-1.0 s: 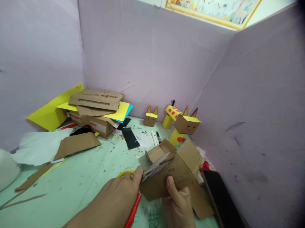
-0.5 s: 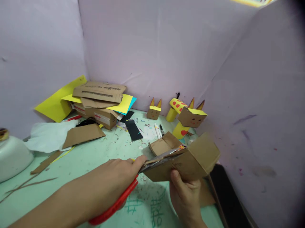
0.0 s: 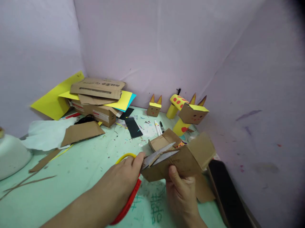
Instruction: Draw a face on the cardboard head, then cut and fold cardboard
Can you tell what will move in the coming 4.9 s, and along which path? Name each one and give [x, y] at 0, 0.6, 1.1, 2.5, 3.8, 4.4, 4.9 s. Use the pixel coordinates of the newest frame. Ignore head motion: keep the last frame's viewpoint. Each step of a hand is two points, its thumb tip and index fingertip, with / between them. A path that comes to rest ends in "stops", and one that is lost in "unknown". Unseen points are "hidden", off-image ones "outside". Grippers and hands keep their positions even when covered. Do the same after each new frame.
red and yellow scissors: [140, 170] [142, 170] [141, 170] [136, 180] [146, 167] [125, 147] [98, 148]
plain creased cardboard strip: [181, 161] [177, 162] [175, 161] [171, 159] [169, 162] [159, 168] [167, 158]
left hand: [129, 179]/[144, 155] [126, 175]/[145, 151] [128, 178]/[144, 151] [130, 183]/[143, 169] [131, 168]/[147, 149] [123, 150]/[127, 142] [99, 148]/[100, 144]
right hand: [169, 165]/[171, 153] [168, 164]/[168, 152] [169, 164]/[170, 151] [173, 161]/[178, 147] [173, 164]/[169, 149] [177, 157]/[171, 146] [176, 160]/[173, 147]

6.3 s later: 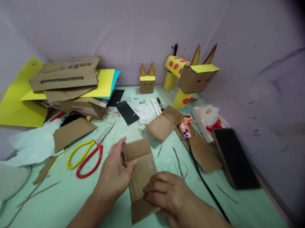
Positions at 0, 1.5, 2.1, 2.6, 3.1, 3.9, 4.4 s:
plain creased cardboard strip: [142, 177] [140, 170] [140, 223] [140, 223] [140, 223] [125, 159] [119, 153]
folded cardboard strip with printed shipping symbols: [164, 124] [164, 124] [157, 129] [138, 176] [139, 181] [134, 185] [131, 167]
left hand: [131, 160]/[126, 144] [137, 196]/[146, 192] [101, 170]/[116, 162] [115, 187]/[116, 165] [116, 189]/[118, 162] [121, 209]/[113, 167] [125, 193]/[114, 155]
right hand: [159, 203]/[140, 207] [169, 125]/[178, 106] [182, 129]/[186, 128] [162, 187]/[147, 159] [158, 208]/[147, 152] [148, 224]/[144, 157] [134, 195]/[138, 145]

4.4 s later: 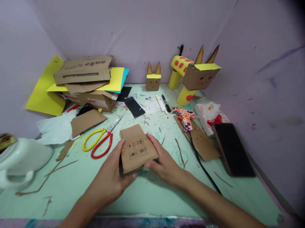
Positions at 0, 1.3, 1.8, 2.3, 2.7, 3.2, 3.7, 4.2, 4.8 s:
plain creased cardboard strip: [132, 132] [140, 122] [140, 120] [141, 118] [146, 124] [150, 150] [148, 127] [147, 129] [151, 152]
folded cardboard strip with printed shipping symbols: [138, 151] [145, 147] [144, 147] [143, 148] [144, 148] [147, 137] [145, 144] [144, 145] [149, 131]
left hand: [133, 170]/[123, 141] [136, 169]/[136, 133] [129, 134]/[127, 127] [134, 121]/[137, 122] [136, 175]/[135, 131] [140, 146]/[137, 122] [141, 163]/[145, 132] [146, 164]/[147, 134] [151, 137]/[145, 127]
right hand: [142, 167]/[145, 133] [147, 165]/[152, 132] [145, 162]/[152, 132] [146, 165]/[151, 135] [148, 164]/[157, 125] [154, 142]/[156, 121] [150, 161]/[153, 125] [145, 163]/[153, 129] [157, 143]/[156, 121]

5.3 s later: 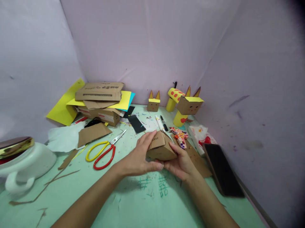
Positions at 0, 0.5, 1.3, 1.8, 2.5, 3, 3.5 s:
plain creased cardboard strip: [160, 154] [163, 158] [157, 162] [157, 167] [150, 152] [151, 148] [157, 150]
folded cardboard strip with printed shipping symbols: [158, 139] [159, 141] [165, 170] [165, 173] [135, 150] [166, 153] [145, 152]
left hand: [165, 170]/[158, 132] [158, 170]/[164, 142] [154, 173]/[158, 157] [147, 179]/[161, 156] [146, 154]/[142, 134] [149, 147]/[139, 133] [159, 160]/[146, 135]
right hand: [167, 143]/[160, 139] [169, 146]/[157, 149] [167, 151]/[152, 159] [167, 155]/[150, 163] [173, 143]/[149, 151] [147, 175]/[166, 137] [165, 153]/[166, 137]

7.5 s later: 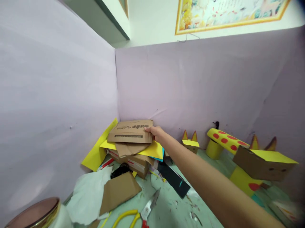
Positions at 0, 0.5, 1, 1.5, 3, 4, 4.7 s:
large cardboard sheet with printed lettering: [131, 132] [136, 113] hidden outside hidden outside outside
right hand: [145, 124]/[146, 125] [157, 115]/[155, 115] outside outside outside unknown

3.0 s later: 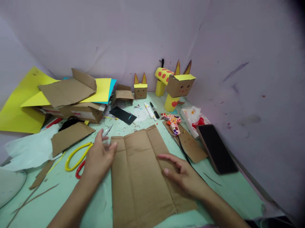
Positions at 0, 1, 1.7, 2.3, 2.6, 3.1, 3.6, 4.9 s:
large cardboard sheet with printed lettering: [145, 177] [142, 169] [139, 158] [140, 160] [143, 167] [141, 158] [141, 158] [138, 163]
left hand: [121, 146]/[108, 131] [140, 213]/[150, 195] [135, 191]/[136, 205] [135, 204]/[138, 210] [135, 220]/[144, 202] [136, 193]/[138, 205] [137, 179]/[133, 193] [122, 200]/[133, 193]
right hand: [163, 170]/[158, 157] [153, 195]/[147, 181] [168, 191]/[155, 190] [162, 200]/[150, 189] [167, 211]/[154, 202] [160, 191]/[154, 192] [157, 180]/[154, 171] [159, 205]/[149, 192]

